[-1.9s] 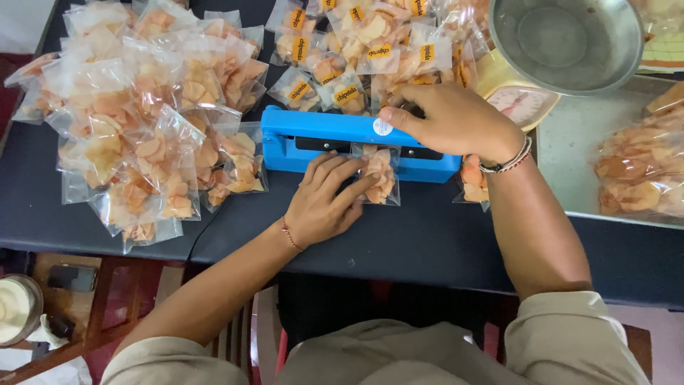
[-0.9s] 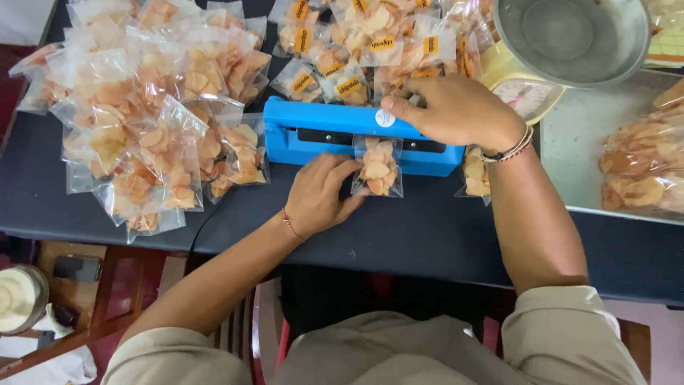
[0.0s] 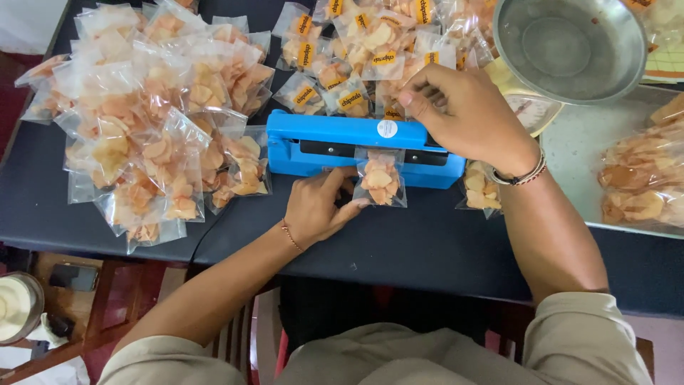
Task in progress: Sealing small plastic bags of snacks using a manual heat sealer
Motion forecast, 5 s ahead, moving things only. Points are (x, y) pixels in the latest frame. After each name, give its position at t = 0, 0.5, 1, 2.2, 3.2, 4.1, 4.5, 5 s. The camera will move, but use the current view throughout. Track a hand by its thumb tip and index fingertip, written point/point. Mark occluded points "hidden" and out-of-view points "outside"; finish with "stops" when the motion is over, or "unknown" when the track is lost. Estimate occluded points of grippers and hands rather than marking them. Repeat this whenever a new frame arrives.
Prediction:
small clear bag of chips: (381, 178) (381, 178) (381, 178) (381, 169) (386, 176) (408, 188) (385, 221) (369, 212)
left hand: (366, 201)/(356, 173) (365, 202)/(358, 173) (365, 204)/(363, 160) (361, 198)/(364, 172) (367, 217)/(374, 193) (370, 223)/(384, 211) (361, 216)/(369, 191) (360, 202)/(363, 205)
right hand: (402, 98)/(406, 96) (474, 48)/(461, 72) (499, 94)/(486, 98) (390, 239)/(388, 205) (398, 252)/(401, 218) (404, 212)/(419, 212) (400, 215)/(390, 207) (382, 208)/(368, 192)

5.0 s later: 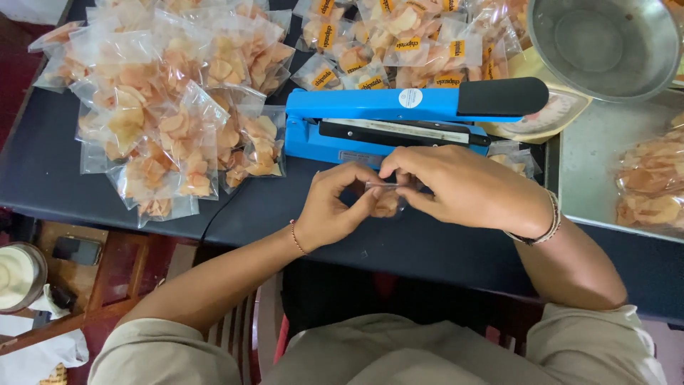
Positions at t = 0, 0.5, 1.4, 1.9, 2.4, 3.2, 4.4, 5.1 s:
small clear bag of chips: (385, 199) (382, 195) (387, 167) stops
left hand: (380, 187)/(382, 191) (380, 187)/(380, 188) (385, 189)/(383, 171) stops
right hand: (400, 195)/(386, 179) (409, 193)/(391, 168) (463, 93)/(475, 74) (445, 124)/(451, 105) (442, 127)/(451, 116) (438, 131)/(428, 106) (439, 130)/(431, 101) (437, 131)/(429, 100)

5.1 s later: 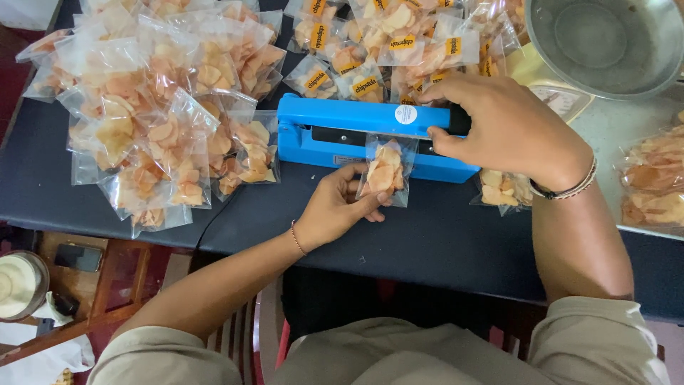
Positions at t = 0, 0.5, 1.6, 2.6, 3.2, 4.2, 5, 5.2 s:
small clear bag of chips: (387, 170) (387, 170) (384, 171) (385, 173) (380, 172) (389, 192) (395, 177) (388, 170)
left hand: (385, 198)/(383, 169) (385, 197)/(384, 170) (383, 196)/(380, 177) (385, 202)/(388, 188) (382, 196)/(379, 182) (385, 208)/(391, 190) stops
right hand: (434, 134)/(426, 102) (432, 136)/(427, 115) (427, 91)/(430, 103) (426, 93)/(430, 114) (508, 64)/(499, 68) (408, 191)/(408, 178) (437, 144)/(427, 129) (458, 110)/(457, 109)

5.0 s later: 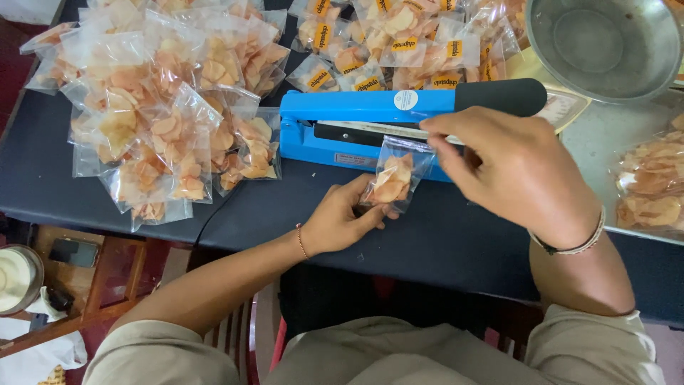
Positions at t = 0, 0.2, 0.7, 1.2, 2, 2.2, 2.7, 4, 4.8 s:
small clear bag of chips: (395, 175) (388, 168) stops
left hand: (388, 207)/(389, 196) (388, 200)/(391, 191) (389, 199)/(391, 190) (388, 194)/(390, 192) (384, 190)/(391, 187) (384, 191)/(391, 188) (384, 191)/(391, 187) (385, 193)/(388, 177) (387, 198)/(384, 172)
right hand: (437, 141)/(428, 127) (459, 108)/(458, 107) (439, 112)/(438, 91) (438, 115)/(441, 90) (436, 113)/(438, 94) (432, 108)/(435, 100) (433, 111)/(461, 137) (430, 116)/(433, 124) (452, 81)/(447, 78)

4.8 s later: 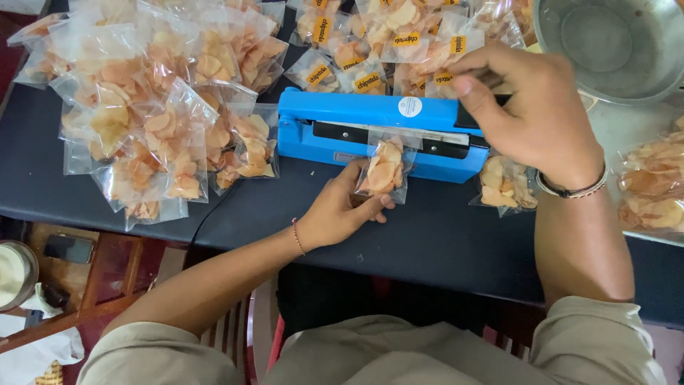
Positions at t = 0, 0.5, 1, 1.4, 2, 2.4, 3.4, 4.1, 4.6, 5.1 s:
small clear bag of chips: (386, 165) (387, 166) (386, 165) (386, 161) (386, 160) (390, 156) (393, 157) (395, 160) (399, 166) (408, 171)
left hand: (388, 198)/(384, 172) (379, 192)/(386, 175) (370, 180)/(383, 168) (372, 187)/(374, 156) (367, 193)/(374, 146) (373, 203)/(373, 143) (383, 213)/(378, 146) (384, 215)/(381, 145) (387, 224)/(388, 152) (393, 222)/(397, 165)
right hand: (457, 79)/(452, 75) (500, 79)/(485, 71) (477, 114)/(470, 114) (395, 227)/(379, 195) (404, 217)/(406, 190) (404, 198)/(416, 188) (404, 198)/(419, 196) (407, 202)/(426, 206) (406, 211)/(413, 205) (411, 224)/(412, 202)

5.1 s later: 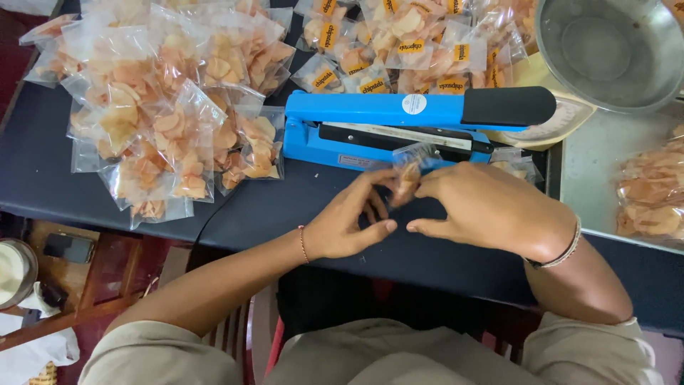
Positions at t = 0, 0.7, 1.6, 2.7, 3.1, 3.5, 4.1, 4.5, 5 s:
small clear bag of chips: (408, 175) (398, 189) (572, 171) (529, 182) stops
small clear bag of chips: hidden hidden hidden hidden hidden outside (680, 152) outside outside
left hand: (394, 224)/(398, 169) (377, 199)/(383, 184) (383, 198)/(390, 176) (380, 194)/(390, 179) (380, 193)/(389, 181) (380, 192)/(390, 180) (380, 197)/(388, 181) stops
right hand: (412, 226)/(413, 205) (436, 198)/(440, 170) (609, 145)/(617, 144) (632, 139)/(655, 142) (636, 139)/(679, 141) (641, 137)/outside (637, 140)/(680, 147) (631, 130)/outside (662, 169)/outside

